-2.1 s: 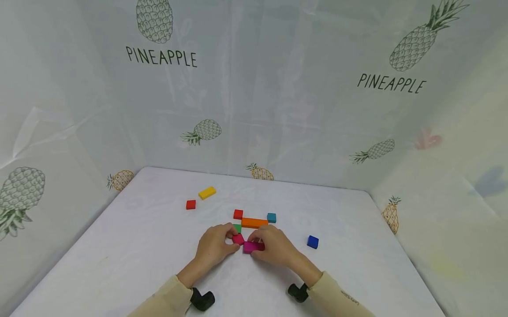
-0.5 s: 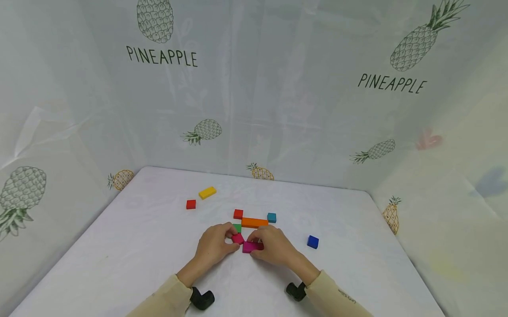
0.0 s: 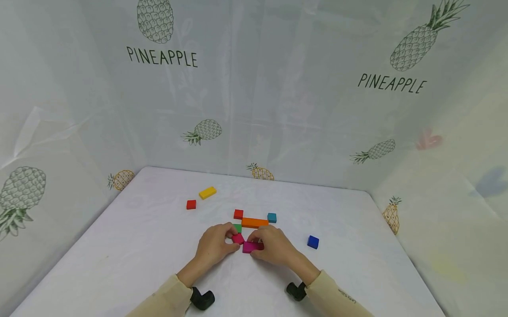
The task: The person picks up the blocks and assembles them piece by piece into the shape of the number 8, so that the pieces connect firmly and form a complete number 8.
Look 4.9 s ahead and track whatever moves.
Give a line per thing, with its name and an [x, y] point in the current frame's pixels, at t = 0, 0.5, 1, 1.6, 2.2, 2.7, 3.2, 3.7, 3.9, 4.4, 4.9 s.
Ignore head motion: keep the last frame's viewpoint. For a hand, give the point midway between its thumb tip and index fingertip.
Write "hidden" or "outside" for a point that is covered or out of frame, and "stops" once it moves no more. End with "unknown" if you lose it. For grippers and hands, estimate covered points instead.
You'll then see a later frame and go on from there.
right hand: [249, 253] [249, 253] [249, 253] [249, 253] [249, 253] [262, 243] [296, 235] [315, 242] [315, 245] [315, 247] [313, 243]

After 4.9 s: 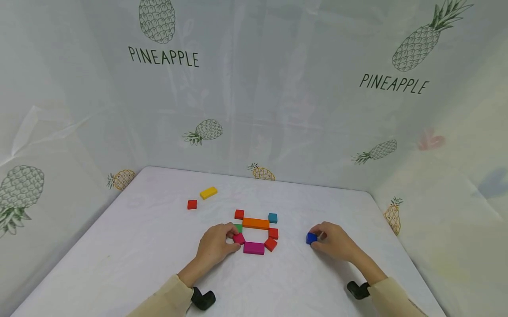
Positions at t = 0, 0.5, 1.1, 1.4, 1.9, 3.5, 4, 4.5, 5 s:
dark blue square block: [311, 238] [301, 225] [283, 208] [275, 206] [270, 206] stops
right hand: [314, 243] [303, 228] [284, 211] [276, 208] [271, 209] stops

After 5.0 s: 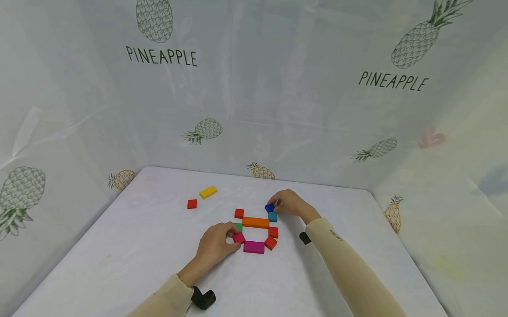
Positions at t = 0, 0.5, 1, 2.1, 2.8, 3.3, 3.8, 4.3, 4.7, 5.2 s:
red square block: [192, 203] [192, 203] [192, 203] [192, 203] [193, 204] [196, 204] [215, 201] [232, 200] [239, 201] [243, 203]
left hand: [239, 245] [239, 245] [227, 240] [192, 207] [193, 207] [196, 207] [215, 205] [233, 204] [239, 205] [244, 208]

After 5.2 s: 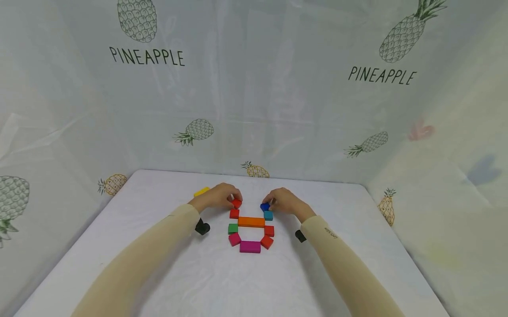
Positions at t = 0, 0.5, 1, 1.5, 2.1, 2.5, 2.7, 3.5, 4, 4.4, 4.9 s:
left hand: [238, 207] [241, 208] [240, 208] [240, 208] [240, 208] [240, 208] [240, 208] [240, 208] [239, 207] [236, 204] [217, 195]

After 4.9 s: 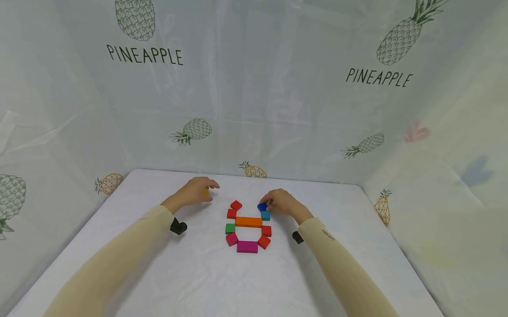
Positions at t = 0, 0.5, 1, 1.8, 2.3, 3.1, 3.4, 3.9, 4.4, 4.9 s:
yellow rectangular block: [205, 191] [205, 191] [201, 191] [203, 191] [217, 190] [241, 194] [246, 195] [252, 199] stops
left hand: [215, 195] [203, 193] [202, 194] [203, 194] [219, 193] [244, 198] [249, 199] [254, 202] stops

